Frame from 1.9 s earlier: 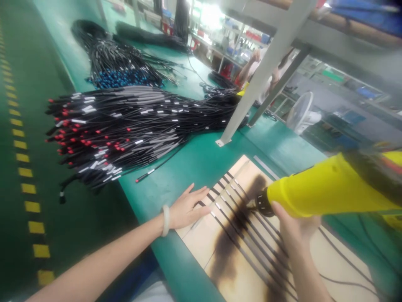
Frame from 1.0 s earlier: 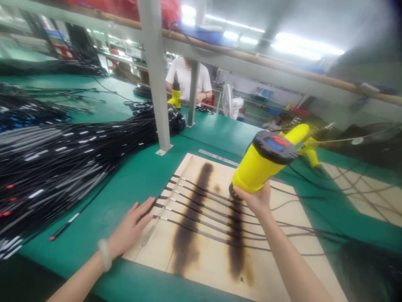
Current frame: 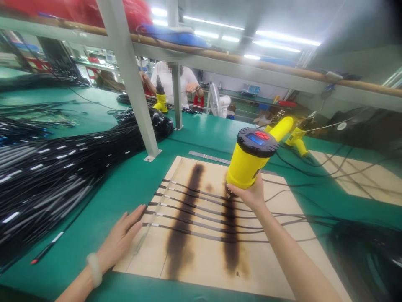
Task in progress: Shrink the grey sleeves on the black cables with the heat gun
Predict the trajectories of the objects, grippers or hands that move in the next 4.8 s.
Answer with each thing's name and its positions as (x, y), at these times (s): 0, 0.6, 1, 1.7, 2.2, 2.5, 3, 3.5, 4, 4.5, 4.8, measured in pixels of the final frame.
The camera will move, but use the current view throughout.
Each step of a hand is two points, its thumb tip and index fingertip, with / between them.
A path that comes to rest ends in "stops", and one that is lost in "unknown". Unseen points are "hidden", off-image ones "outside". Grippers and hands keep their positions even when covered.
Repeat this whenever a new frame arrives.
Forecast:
yellow heat gun: (249, 159) (252, 158) (252, 161) (255, 164) (258, 157) (250, 163) (258, 168) (259, 162) (263, 169) (263, 163) (264, 165)
right hand: (229, 187)/(245, 169) (231, 187)/(245, 170) (231, 188)/(246, 170) (232, 187)/(246, 171) (234, 185)/(249, 169) (228, 195)/(244, 174) (234, 194)/(248, 174) (235, 194)/(251, 176) (236, 195)/(251, 177) (237, 194)/(253, 176) (235, 196)/(249, 177)

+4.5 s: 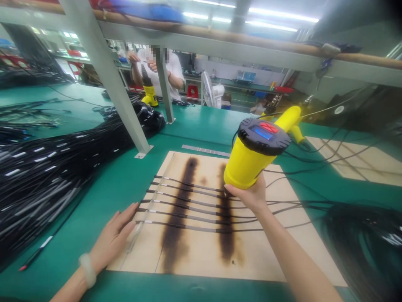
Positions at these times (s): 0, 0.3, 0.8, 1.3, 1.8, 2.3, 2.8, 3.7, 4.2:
yellow heat gun: (252, 154) (253, 156) (252, 162) (252, 170) (254, 163) (253, 165) (258, 164) (254, 162) (255, 176)
right hand: (227, 188)/(243, 168) (224, 191)/(239, 170) (224, 200)/(241, 177) (225, 201)/(239, 182) (226, 198)/(242, 179) (227, 199)/(241, 180) (228, 197)/(242, 180) (229, 197)/(244, 177) (224, 212)/(238, 192)

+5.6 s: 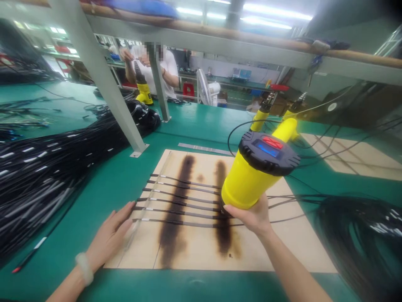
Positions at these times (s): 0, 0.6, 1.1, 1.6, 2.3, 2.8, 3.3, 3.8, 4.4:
yellow heat gun: (255, 170) (255, 162) (239, 172) (251, 173) (255, 168) (258, 175) (258, 163) (255, 186) (260, 175)
right hand: (225, 202)/(236, 186) (226, 200)/(241, 182) (211, 218)/(224, 191) (222, 218)/(242, 186) (227, 209)/(246, 183) (227, 211)/(242, 187) (228, 205)/(246, 181) (224, 227)/(237, 201) (232, 220)/(250, 189)

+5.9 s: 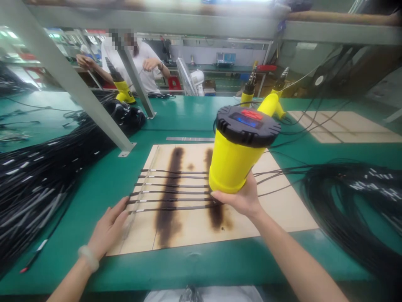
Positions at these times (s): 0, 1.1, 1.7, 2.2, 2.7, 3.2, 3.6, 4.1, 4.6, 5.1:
yellow heat gun: (238, 152) (241, 136) (247, 139) (246, 141) (250, 152) (253, 145) (252, 146) (244, 133) (241, 136) (246, 130)
right hand: (214, 195)/(232, 167) (218, 171)/(232, 150) (219, 173)/(237, 152) (221, 183)/(239, 160) (222, 185)/(235, 165) (222, 181)/(235, 162) (223, 181)/(236, 161) (222, 173)/(236, 152) (218, 164)/(232, 147) (217, 161)/(235, 142)

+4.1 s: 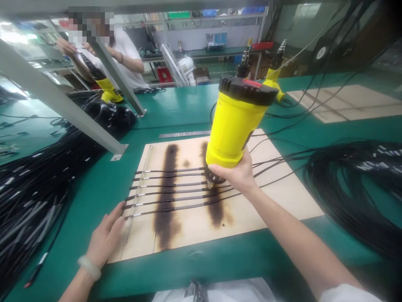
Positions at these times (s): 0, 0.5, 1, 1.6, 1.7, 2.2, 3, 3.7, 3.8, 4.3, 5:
yellow heat gun: (235, 125) (234, 129) (237, 121) (235, 132) (245, 147) (243, 132) (230, 121) (226, 114) (222, 111) (224, 124) (231, 127)
right hand: (213, 174)/(228, 148) (210, 163)/(225, 141) (209, 160)/(227, 136) (213, 172)/(228, 148) (214, 179)/(229, 156) (216, 180)/(235, 153) (209, 163)/(225, 140) (205, 148)/(221, 129) (204, 146)/(221, 128) (203, 153)/(220, 132) (208, 168)/(223, 144)

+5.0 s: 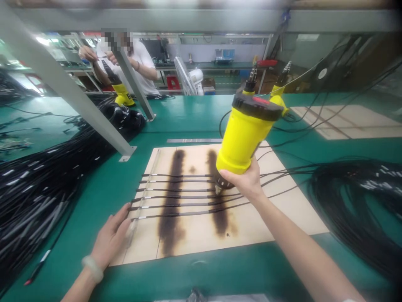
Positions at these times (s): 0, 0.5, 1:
yellow heat gun: (244, 137) (255, 157) (250, 143)
right hand: (221, 173)/(234, 152) (224, 188)/(238, 165) (222, 188)/(236, 166)

